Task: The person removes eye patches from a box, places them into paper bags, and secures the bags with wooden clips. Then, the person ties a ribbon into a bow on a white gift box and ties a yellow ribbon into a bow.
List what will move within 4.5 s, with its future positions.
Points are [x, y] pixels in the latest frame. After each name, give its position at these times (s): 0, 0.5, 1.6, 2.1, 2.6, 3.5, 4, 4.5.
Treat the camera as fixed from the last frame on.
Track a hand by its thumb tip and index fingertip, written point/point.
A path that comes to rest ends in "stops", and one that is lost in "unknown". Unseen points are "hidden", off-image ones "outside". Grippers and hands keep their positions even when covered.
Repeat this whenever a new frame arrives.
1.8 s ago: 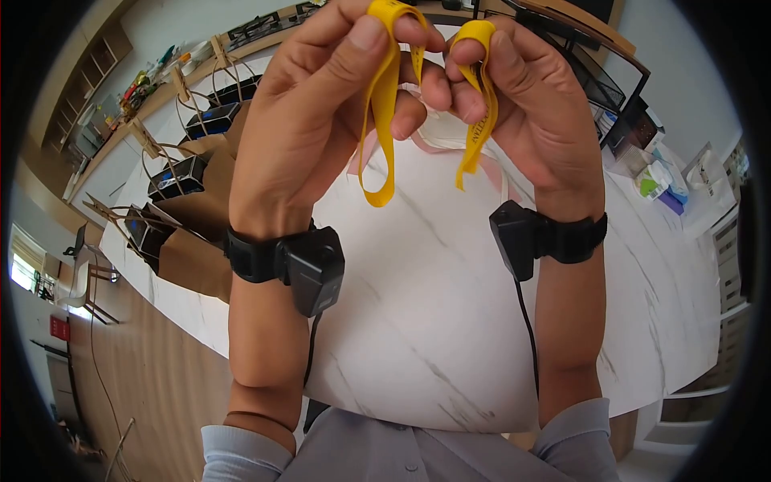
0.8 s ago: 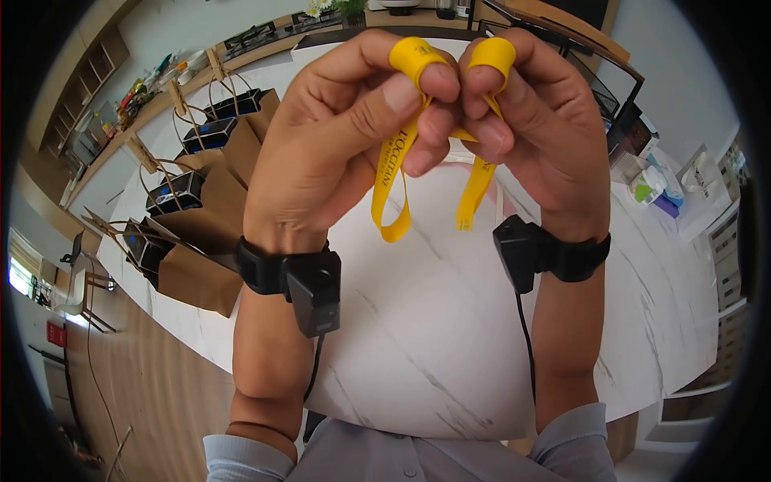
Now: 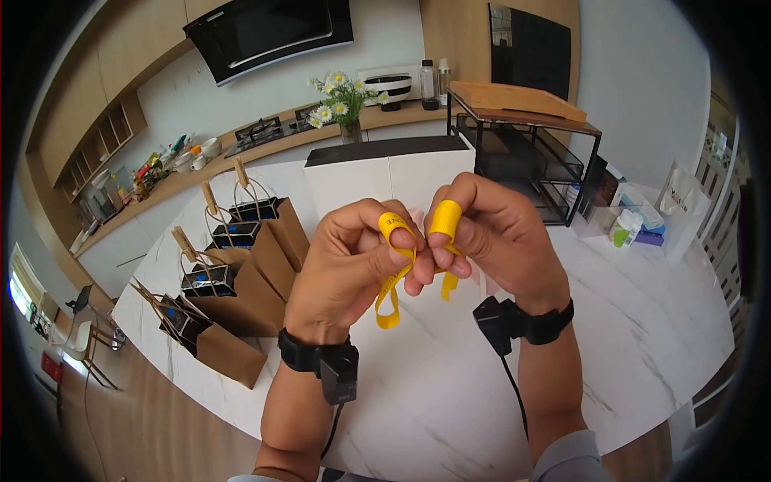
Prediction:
yellow printed ribbon: [410, 249] [411, 241] [407, 219] [407, 224] [413, 219] [412, 210] [407, 215] [416, 232]
left hand: [401, 251]/[404, 242] [396, 245]/[405, 237] [398, 214]/[390, 206] [388, 198]/[388, 187] [400, 199]/[397, 193] [406, 203]/[404, 192] [425, 230]/[423, 195] [419, 216]/[412, 208]
right hand: [457, 227]/[437, 234] [448, 215]/[417, 237] [462, 168]/[448, 203] [439, 188]/[424, 200] [458, 173]/[444, 186] [419, 200]/[421, 196] [418, 210]/[424, 205] [419, 207]/[422, 194]

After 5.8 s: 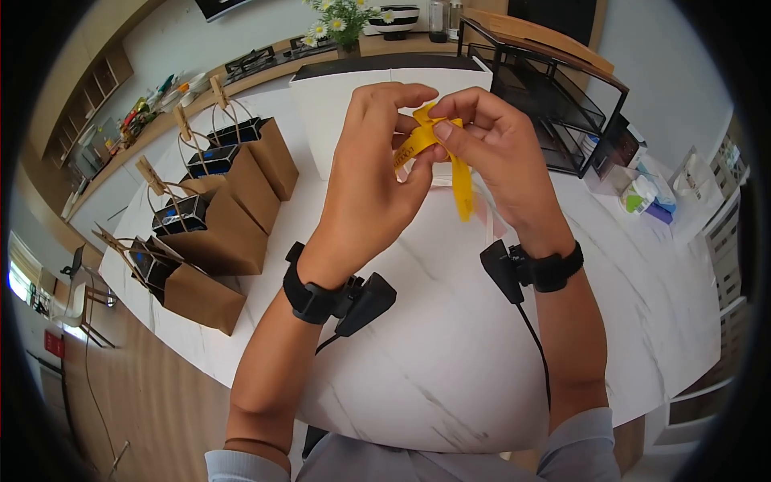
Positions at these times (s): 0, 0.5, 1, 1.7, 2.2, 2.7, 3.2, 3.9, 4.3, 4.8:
yellow printed ribbon: [425, 133] [421, 135] [426, 139] [428, 168] [422, 161] [426, 148] [427, 161] [414, 144] [416, 172] [411, 216]
left hand: [427, 154]/[428, 99] [420, 147]/[425, 114] [402, 145]/[407, 123] [414, 174]/[412, 155] [406, 158]/[400, 149] [421, 157]/[422, 136] [415, 166]/[420, 153] [382, 153]/[381, 152] [389, 170]/[390, 170] [397, 200]/[395, 173]
right hand: [441, 122]/[432, 104] [429, 129]/[422, 115] [434, 142]/[424, 127] [433, 174]/[425, 166] [432, 168]/[419, 163] [436, 150]/[426, 143] [443, 158]/[438, 145] [468, 149]/[457, 134] [457, 181]/[442, 155] [437, 214]/[443, 142]

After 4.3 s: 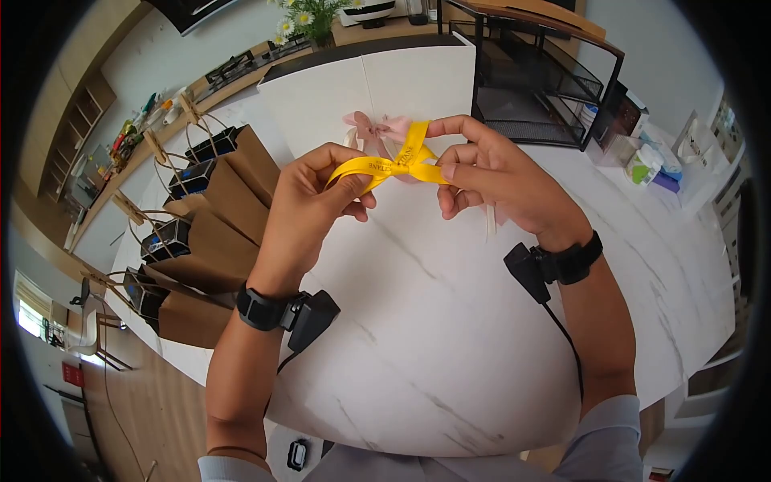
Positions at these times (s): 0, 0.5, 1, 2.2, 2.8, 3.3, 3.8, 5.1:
yellow printed ribbon: [399, 166] [399, 216] [401, 216] [393, 219] [394, 229] [395, 247] [396, 250] [405, 267]
left hand: [368, 168]/[371, 167] [380, 200]/[376, 170] [385, 204]/[374, 170] [384, 229]/[384, 213] [387, 238]/[384, 231] [390, 256]/[389, 246] [386, 258]/[385, 247] [388, 270]/[392, 257]
right hand: [446, 172]/[428, 143] [428, 210]/[426, 129] [388, 197]/[385, 162] [404, 212]/[406, 211] [421, 235]/[401, 209] [431, 260]/[424, 234] [431, 255]/[421, 239] [421, 279]/[423, 269]

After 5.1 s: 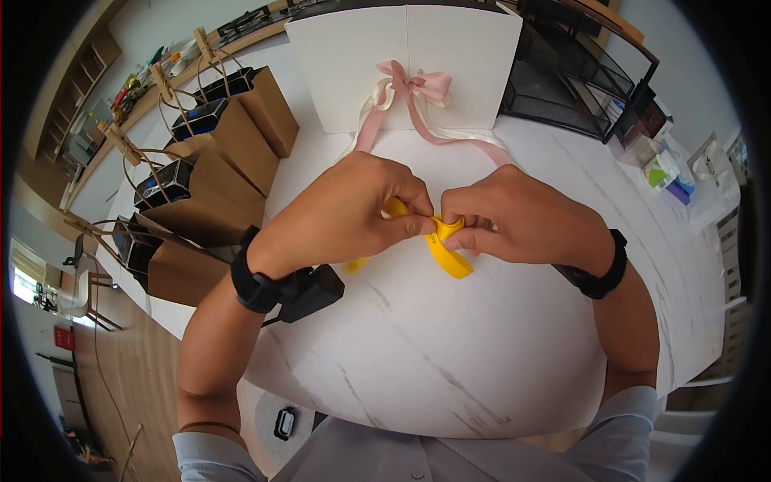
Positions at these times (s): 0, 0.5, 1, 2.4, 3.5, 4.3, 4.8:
yellow printed ribbon: [437, 228] [436, 256] [447, 264] [432, 265] [405, 222] [419, 246] [409, 202]
left hand: [418, 229]/[423, 216] [412, 265]/[423, 255] [437, 272]/[438, 253] [423, 287]/[421, 258] [383, 215]/[372, 155] [408, 223]/[395, 184] [390, 200]/[377, 162]
right hand: [455, 243]/[456, 232] [451, 257]/[456, 250] [451, 277]/[475, 262] [473, 268]/[469, 251] [415, 261]/[437, 244] [417, 203]/[407, 180] [431, 189]/[415, 173]

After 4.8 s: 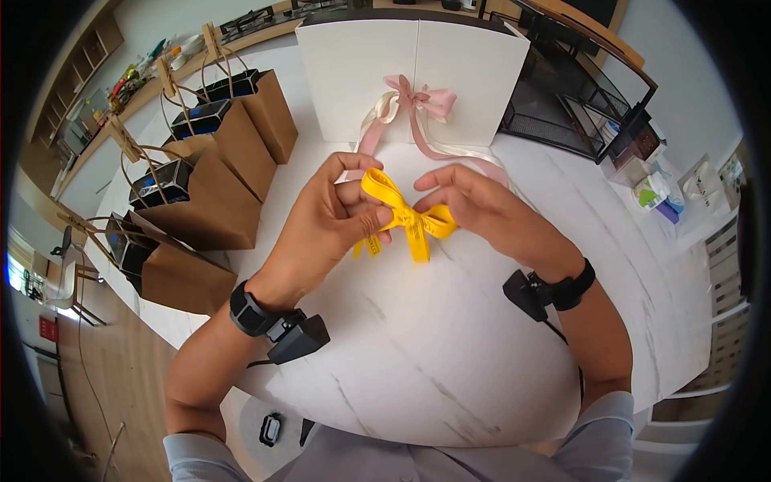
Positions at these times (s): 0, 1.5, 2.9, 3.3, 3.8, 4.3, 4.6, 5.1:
yellow printed ribbon: [411, 218] [407, 218] [405, 222] [407, 212] [405, 214] [402, 237] [401, 227] [385, 226]
left hand: [393, 215]/[381, 176] [401, 222]/[381, 162] [391, 220]/[390, 202] [387, 206]/[385, 188] [385, 209]/[389, 201] [408, 255]/[408, 230] [403, 240]/[402, 220] [392, 238]/[388, 220]
right hand: [435, 208]/[417, 189] [421, 239]/[419, 226] [404, 240]/[405, 218] [415, 223]/[413, 197] [403, 233]/[405, 209] [398, 253]/[400, 212] [397, 251]/[397, 208] [408, 248]/[395, 214]

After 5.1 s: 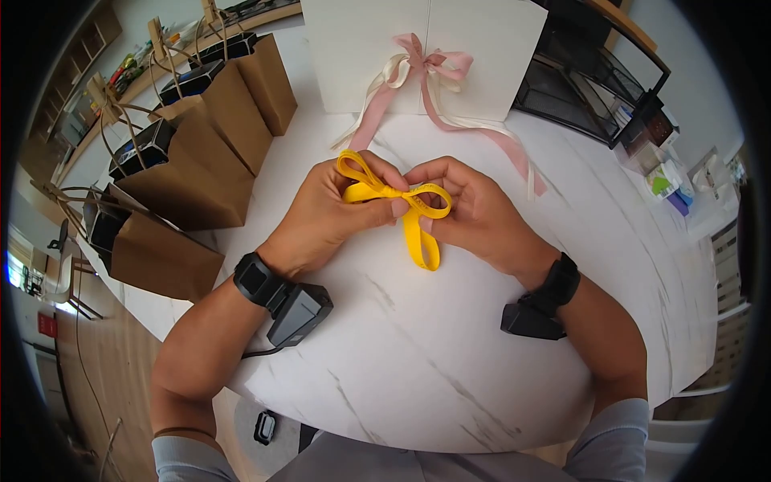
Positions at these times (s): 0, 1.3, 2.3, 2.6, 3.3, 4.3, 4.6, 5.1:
yellow printed ribbon: [395, 194] [381, 174] [396, 206] [404, 217] [403, 221] [379, 195] [378, 192] [371, 193]
left hand: [405, 207]/[400, 186] [386, 186]/[383, 166] [405, 229]/[404, 204] [418, 240]/[416, 217] [402, 247]/[410, 221] [396, 215]/[386, 191] [393, 211]/[383, 185] [385, 213]/[379, 188]
right hand: [422, 221]/[407, 182] [425, 197]/[415, 181] [412, 230]/[405, 194] [420, 241]/[404, 196] [430, 257]/[398, 192] [415, 205]/[425, 209] [417, 202]/[430, 210] [416, 215]/[428, 220]

